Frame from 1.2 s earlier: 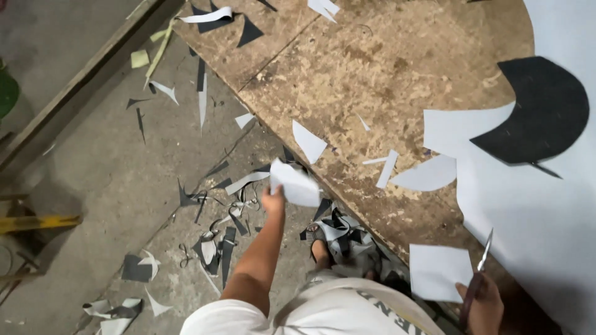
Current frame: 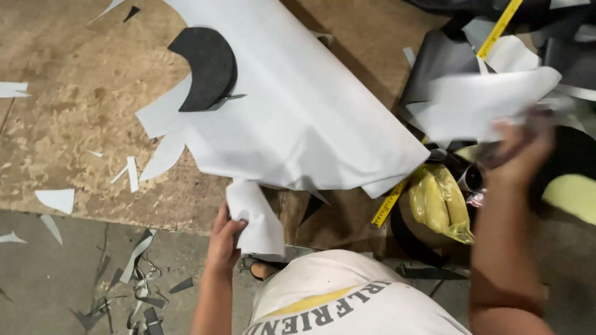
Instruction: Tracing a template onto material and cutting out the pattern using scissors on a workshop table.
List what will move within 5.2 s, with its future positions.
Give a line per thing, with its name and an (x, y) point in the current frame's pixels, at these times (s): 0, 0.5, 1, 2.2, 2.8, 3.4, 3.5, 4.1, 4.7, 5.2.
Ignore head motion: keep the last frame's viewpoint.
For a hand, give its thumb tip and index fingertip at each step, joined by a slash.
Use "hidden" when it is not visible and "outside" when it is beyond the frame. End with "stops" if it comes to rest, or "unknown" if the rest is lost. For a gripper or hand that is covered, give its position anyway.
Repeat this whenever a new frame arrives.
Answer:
scissors with maroon handles: (517, 141) (504, 187) hidden (292, 237) (280, 233) (264, 221) (262, 219) (250, 220) (231, 213) (201, 241)
white squarish material piece: (255, 220) (234, 215) (240, 218) (224, 222) (228, 226) (233, 233) (228, 233) (223, 234) (208, 225) (184, 247)
white rectangular material piece: (486, 104) (496, 161) hidden hidden hidden hidden hidden hidden hidden hidden
left hand: (240, 224)/(229, 195) (214, 207)/(202, 186) (231, 231)/(221, 234) (236, 245)/(215, 236) (242, 249)/(220, 236) (242, 258)/(223, 239) (237, 259)/(218, 239) (232, 262)/(211, 242) (205, 246)/(196, 235) (164, 262)/(152, 256)
right hand: (517, 121)/(514, 116) (557, 157)/(531, 146) unknown

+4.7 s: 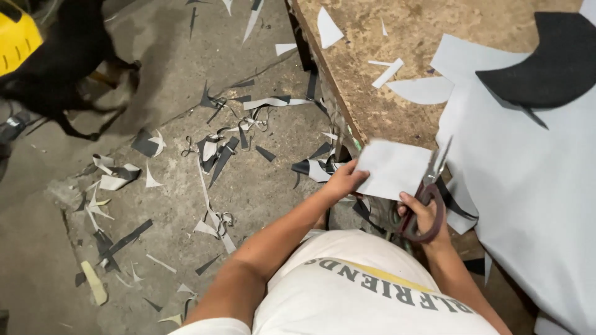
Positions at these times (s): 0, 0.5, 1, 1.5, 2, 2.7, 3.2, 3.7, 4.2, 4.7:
scissors with maroon handles: (428, 189) (405, 186) (419, 183) (405, 198) (409, 180) (431, 177) (403, 200) (393, 206) (412, 201) (459, 231)
white squarish material piece: (393, 170) (379, 169) (388, 159) (372, 145) (359, 155) (374, 156) (346, 123) (340, 115) (370, 133) (428, 179)
left hand: (368, 176)/(368, 161) (349, 156)/(344, 141) (347, 154)/(348, 158) (367, 160)/(363, 149) (364, 166)/(352, 150) (359, 170)/(351, 162) (337, 132)/(326, 118) (335, 122)/(324, 113) (368, 146)/(348, 130) (431, 200)/(407, 172)
right hand: (398, 194)/(407, 194) (379, 197)/(389, 192) (387, 189)/(397, 189) (393, 189)/(396, 183) (393, 180)/(396, 181) (396, 189)/(419, 170) (394, 193)/(387, 193) (389, 206)/(375, 202) (405, 207)/(394, 195) (450, 239)/(442, 232)

